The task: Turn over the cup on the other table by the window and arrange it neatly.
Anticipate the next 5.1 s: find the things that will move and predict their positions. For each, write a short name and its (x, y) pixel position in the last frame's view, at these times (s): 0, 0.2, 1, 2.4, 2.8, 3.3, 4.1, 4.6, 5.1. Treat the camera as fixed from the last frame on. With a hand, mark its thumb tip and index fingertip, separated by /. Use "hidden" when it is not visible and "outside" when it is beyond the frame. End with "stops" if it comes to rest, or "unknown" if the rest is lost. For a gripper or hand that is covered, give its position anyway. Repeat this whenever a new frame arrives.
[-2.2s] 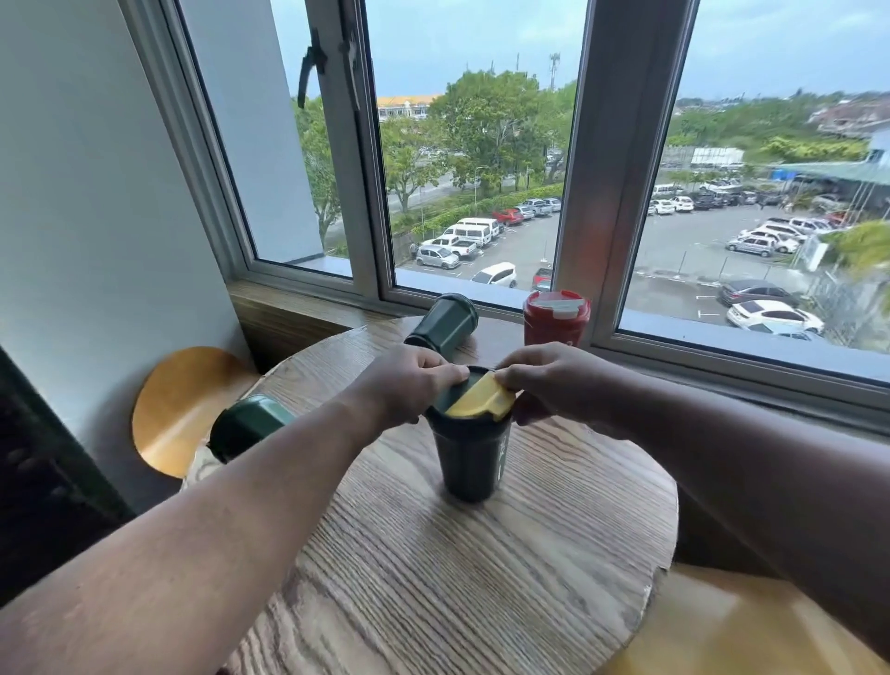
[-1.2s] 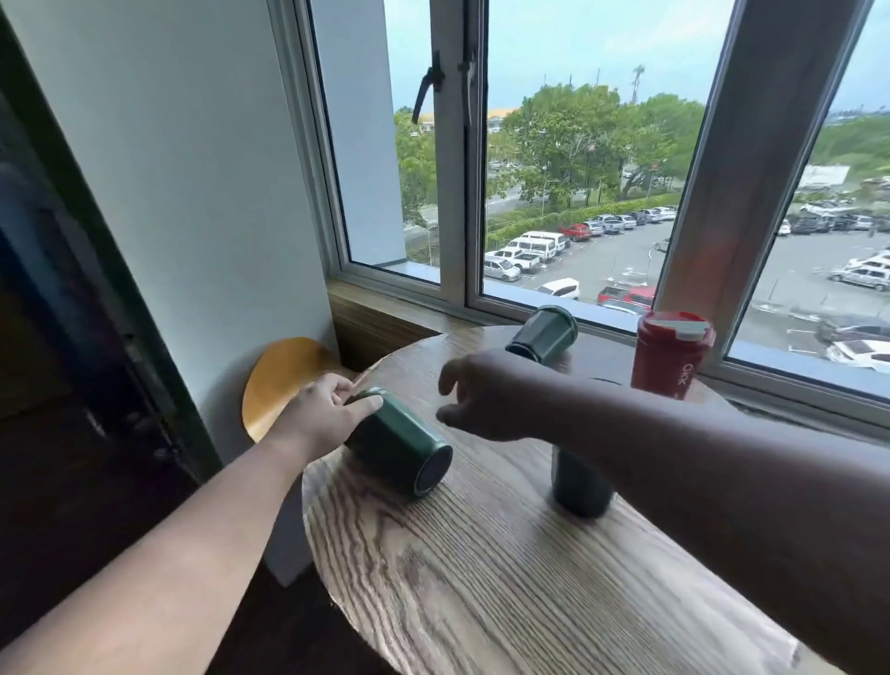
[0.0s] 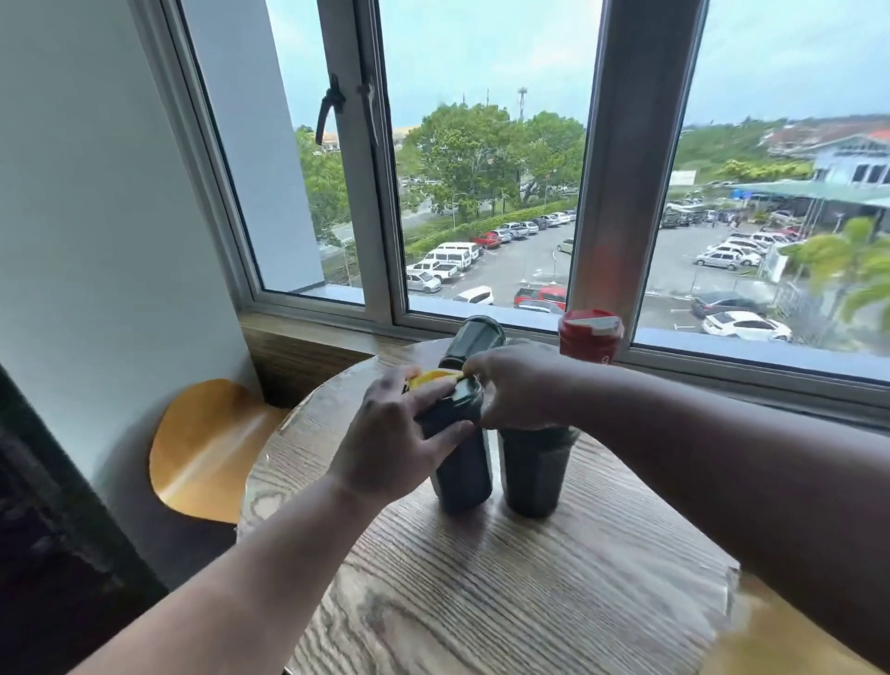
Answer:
green travel cup with yellow lid flap: (456, 445) (460, 443) (451, 447) (443, 462) stops
green travel cup with yellow lid flap: (473, 344) (473, 344) (473, 344) (471, 350) (470, 352) (473, 351) (471, 365) (504, 364) (504, 364)
left hand: (465, 431)/(449, 383) (471, 442)/(456, 392) (467, 465)/(455, 393) (477, 336)/(463, 324) (479, 346)/(461, 326) (470, 364)/(458, 314) (455, 381)/(457, 337) (471, 329)/(471, 312) (601, 340)/(605, 298)
right hand: (476, 415)/(465, 386) (486, 399)/(472, 386) (479, 400)/(470, 391) (490, 331)/(494, 336) (484, 335)/(487, 337) (484, 315)/(494, 316) (476, 363)/(487, 349) (541, 312)/(551, 307) (608, 325)/(613, 326)

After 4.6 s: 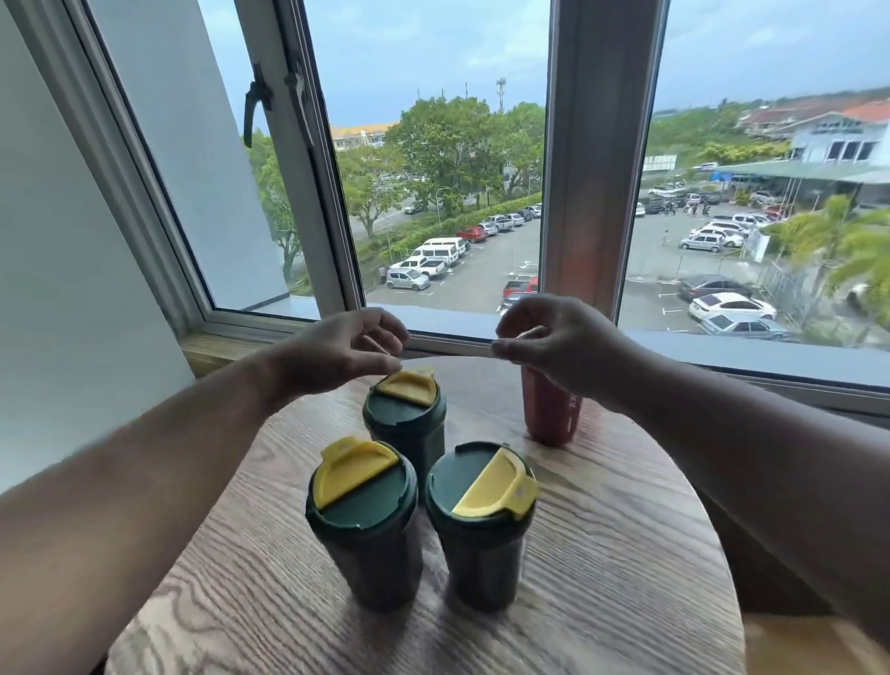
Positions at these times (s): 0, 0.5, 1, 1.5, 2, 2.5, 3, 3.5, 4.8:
green travel cup with yellow lid flap: (481, 527) (481, 527) (481, 527) (481, 527) (481, 527) (486, 542) (486, 568) stops
red travel cup: (552, 397) (560, 389) (549, 409) (528, 461) (523, 462) (522, 465) (528, 478) stops
left hand: (402, 371)/(407, 346) (567, 371)/(571, 317) (559, 402)/(559, 327) (540, 449)/(519, 356) (581, 482)/(517, 387) (545, 555)/(509, 400) (547, 580)/(513, 428) (559, 613)/(516, 446) (521, 607)/(513, 447)
right hand: (486, 348)/(499, 341) (575, 352)/(583, 348) (565, 373)/(564, 369) (535, 422)/(525, 409) (544, 441)/(533, 408) (524, 477)/(508, 386) (541, 491)/(513, 403) (506, 461)/(510, 414) (527, 486)/(498, 400)

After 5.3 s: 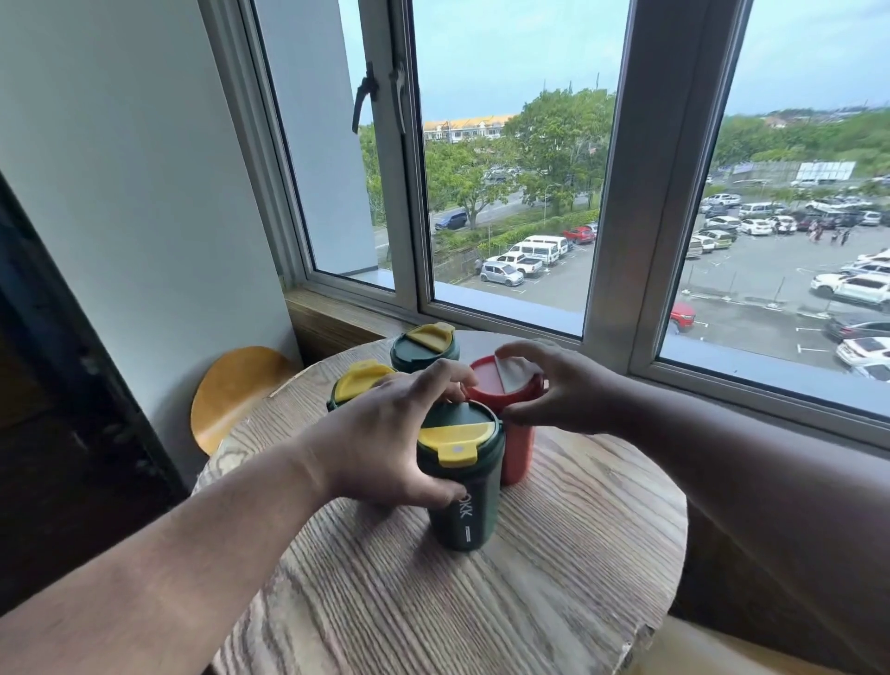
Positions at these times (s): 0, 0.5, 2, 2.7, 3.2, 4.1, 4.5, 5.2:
green travel cup with yellow lid flap: (460, 477) (459, 476) (451, 475) (434, 471) stops
green travel cup with yellow lid flap: (362, 388) (362, 388) (367, 433) (374, 435) stops
left hand: (464, 494)/(478, 382) (461, 495)/(473, 383) (359, 452)/(405, 360) (385, 445)/(389, 346) (389, 447)/(389, 347) (434, 365)/(437, 320) (439, 368)/(430, 330) (447, 370)/(443, 332)
right hand: (502, 416)/(494, 352) (507, 416)/(496, 351) (434, 491)/(414, 377) (422, 489)/(404, 382) (427, 494)/(410, 392) (428, 346)/(449, 337) (439, 345)/(443, 346) (447, 343)/(461, 353)

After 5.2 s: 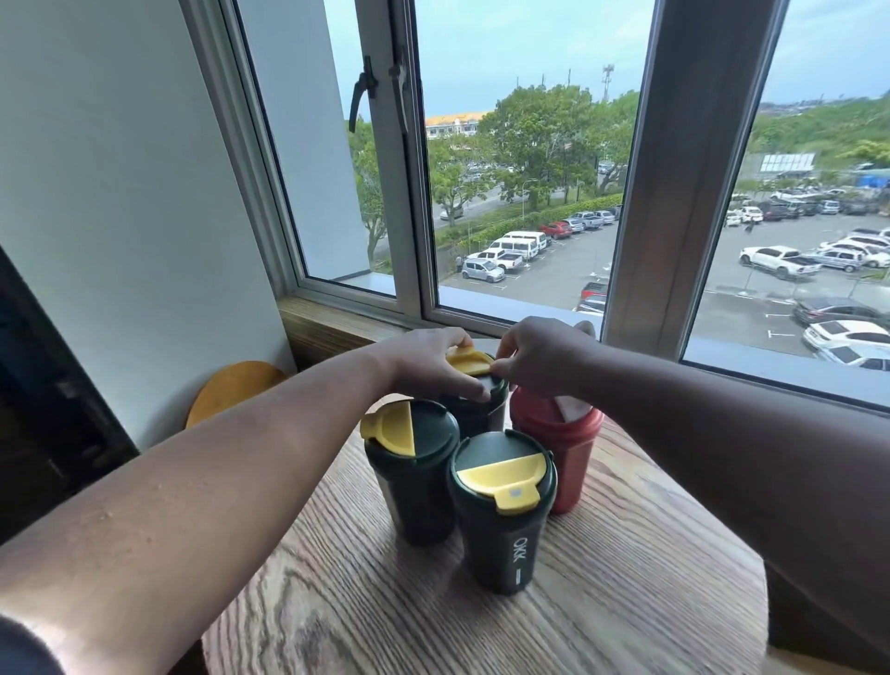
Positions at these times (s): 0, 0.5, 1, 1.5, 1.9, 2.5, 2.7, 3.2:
green travel cup with yellow lid flap: (414, 472) (414, 472) (418, 469) (422, 468) (390, 424) (390, 424) (390, 424) hidden
left hand: (490, 393)/(477, 349) (412, 420)/(401, 359) (435, 498)/(403, 404) (438, 498)/(406, 396) (520, 545)/(495, 400) (532, 551)/(519, 409) (534, 550)/(513, 415) (541, 559)/(514, 404)
right hand: (486, 362)/(500, 372) (543, 419)/(540, 362) (569, 463)/(553, 373) (565, 471)/(546, 370) (561, 469)/(551, 362) (562, 465)/(547, 366) (565, 461)/(551, 369) (561, 462)/(554, 357)

